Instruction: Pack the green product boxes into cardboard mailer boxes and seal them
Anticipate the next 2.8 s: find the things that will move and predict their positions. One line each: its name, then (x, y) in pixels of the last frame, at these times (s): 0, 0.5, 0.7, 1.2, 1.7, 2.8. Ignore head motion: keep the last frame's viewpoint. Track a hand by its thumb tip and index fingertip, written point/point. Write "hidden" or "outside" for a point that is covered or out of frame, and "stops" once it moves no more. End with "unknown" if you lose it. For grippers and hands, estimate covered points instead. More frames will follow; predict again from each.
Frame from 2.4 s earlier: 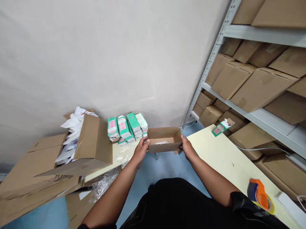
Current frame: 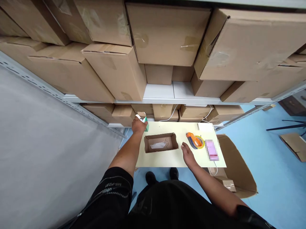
green product box with open flap: (144, 123) (141, 120) (152, 131) (162, 140) (161, 141) (160, 145)
left hand: (146, 122)/(139, 118) (131, 118)/(124, 116) (139, 130)/(133, 128) (151, 141)/(150, 143) (149, 143)/(149, 148) (146, 143)/(144, 142)
right hand: (182, 145)/(182, 142) (186, 142)/(184, 140) (178, 138)/(175, 135) (175, 140)/(175, 138) (172, 144)/(172, 139) (174, 143)/(175, 139)

